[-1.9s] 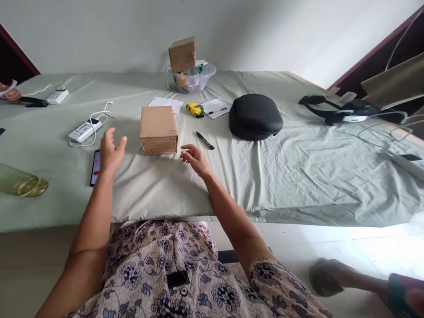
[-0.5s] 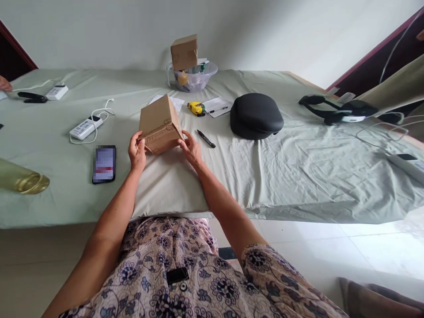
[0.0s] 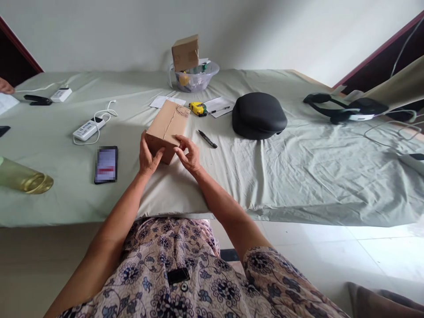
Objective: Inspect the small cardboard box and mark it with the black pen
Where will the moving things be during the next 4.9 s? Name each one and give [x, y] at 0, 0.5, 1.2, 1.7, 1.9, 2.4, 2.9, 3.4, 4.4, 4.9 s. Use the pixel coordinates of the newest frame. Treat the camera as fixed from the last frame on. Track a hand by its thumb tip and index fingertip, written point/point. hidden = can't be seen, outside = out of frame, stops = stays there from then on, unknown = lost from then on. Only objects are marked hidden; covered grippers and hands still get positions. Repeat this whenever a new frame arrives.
small cardboard box: [166, 129] [171, 128] [175, 141] [166, 132] [164, 128] [162, 121] [165, 134] [160, 133] [168, 135] [171, 142]
left hand: [163, 148]/[145, 130] [176, 155]/[159, 134] [161, 156]/[151, 133] [143, 144]/[134, 129] [141, 142]/[134, 129] [149, 140]/[137, 137] [161, 145]/[147, 137] [147, 140]/[134, 129] [169, 156]/[152, 134] [141, 146]/[144, 133]
right hand: [173, 147]/[173, 137] [171, 149]/[170, 140] [206, 127]/[202, 134] [200, 129]/[195, 131] [196, 130]/[194, 124] [160, 155]/[174, 128] [169, 148]/[177, 133] [169, 149]/[169, 138] [177, 140]/[178, 134] [208, 126]/[198, 133]

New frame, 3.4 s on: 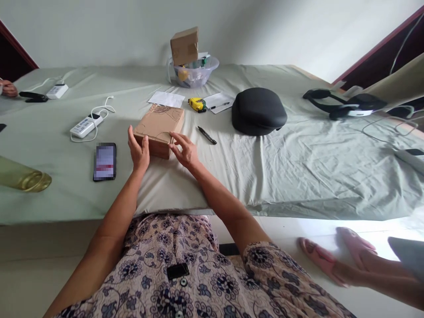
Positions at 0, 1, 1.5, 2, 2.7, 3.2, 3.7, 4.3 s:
small cardboard box: [159, 130] [167, 131] [170, 138] [168, 134] [160, 126] [164, 125] [162, 131] [161, 125]
left hand: [146, 137]/[133, 126] [168, 152]/[151, 131] [140, 143]/[142, 129] unknown
right hand: [169, 145]/[168, 134] [176, 136]/[177, 130] [208, 122]/[197, 129] [204, 123]/[198, 135] [194, 130]/[191, 120] [168, 143]/[190, 117] [192, 128]/[191, 127] [183, 144]/[185, 142]

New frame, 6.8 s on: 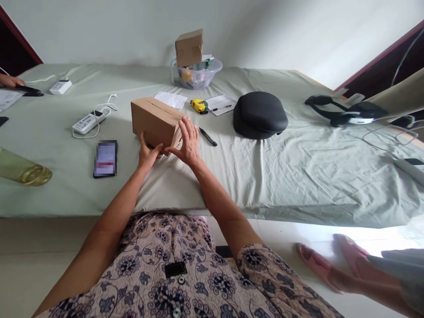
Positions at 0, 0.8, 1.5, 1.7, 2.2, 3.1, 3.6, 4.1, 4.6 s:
small cardboard box: [157, 124] [161, 117] [162, 113] [162, 114] [161, 119] [172, 125] [169, 126] stops
left hand: [164, 143]/[141, 131] [160, 140]/[150, 126] [161, 139]/[153, 124] [154, 135]/[158, 126] [133, 129]/[162, 124] unknown
right hand: [165, 145]/[174, 123] [163, 150]/[167, 143] [169, 145]/[172, 136] [183, 137]/[183, 125] [187, 134]/[180, 126] [162, 151]/[160, 145] [174, 140]/[177, 132] [199, 127]/[196, 127] [199, 128]/[194, 126]

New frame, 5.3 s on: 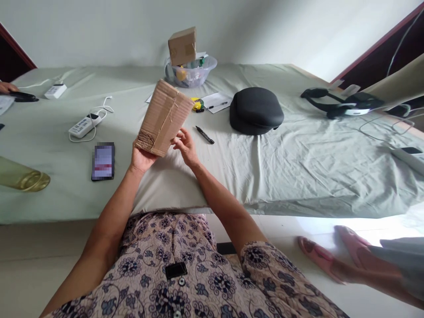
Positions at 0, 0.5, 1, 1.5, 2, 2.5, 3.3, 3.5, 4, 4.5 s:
small cardboard box: [164, 117] [157, 115] [164, 120] [167, 124] [165, 122] [165, 123] [173, 125] [171, 125] [153, 117] [149, 121]
left hand: [141, 132]/[154, 131] [137, 134]/[151, 133] [137, 134]/[148, 131] [140, 136]/[150, 136] [125, 135]/[116, 124] [168, 151]/[145, 126] [168, 157]/[146, 127] [166, 156]/[143, 127] [154, 147]/[127, 122] [139, 135]/[126, 125]
right hand: [172, 138]/[174, 125] [156, 158]/[165, 129] [176, 140]/[176, 123] [197, 132]/[195, 113] [190, 135]/[193, 126] [175, 147]/[180, 132] [203, 128]/[187, 128] [206, 127]/[188, 127] [187, 131]/[181, 131] [183, 133]/[183, 123]

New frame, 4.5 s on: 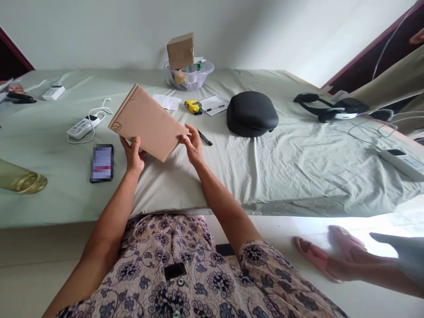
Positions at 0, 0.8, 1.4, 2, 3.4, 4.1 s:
small cardboard box: [148, 123] [146, 124] [148, 126] [153, 129] [161, 133] [167, 130]
left hand: [139, 137]/[126, 127] [135, 136]/[132, 132] [135, 137]/[138, 133] [131, 134]/[145, 131] [153, 141]/[137, 130] [163, 146]/[154, 135]
right hand: [182, 135]/[182, 125] [164, 161]/[183, 120] [187, 134]/[182, 131] [190, 133]/[183, 129] [171, 145]/[171, 142] [169, 148]/[171, 141]

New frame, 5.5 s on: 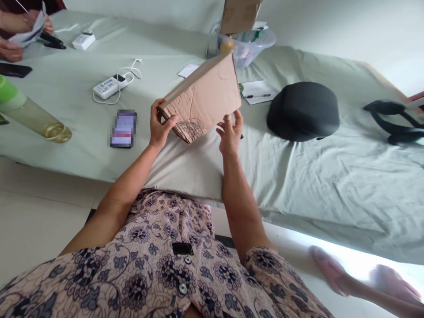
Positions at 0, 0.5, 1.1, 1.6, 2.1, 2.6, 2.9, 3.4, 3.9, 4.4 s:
small cardboard box: [201, 99] [190, 88] [194, 96] [185, 105] [184, 110] [181, 112] [180, 112] [191, 108] [193, 107] [193, 105]
left hand: [175, 119]/[164, 101] [163, 109]/[153, 98] [170, 112]/[161, 90] [161, 109]/[150, 91] [165, 111]/[151, 95] [159, 105]/[147, 107] [156, 109]/[146, 108] [164, 117]/[155, 103] [168, 114]/[156, 115] [163, 113]/[161, 105]
right hand: [228, 114]/[229, 108] [188, 129]/[196, 111] [238, 111]/[220, 116] [218, 117]/[222, 101] [219, 120]/[218, 104] [208, 124]/[209, 107] [208, 122]/[209, 109] [228, 114]/[235, 96] [227, 115]/[224, 112] [223, 118]/[229, 103]

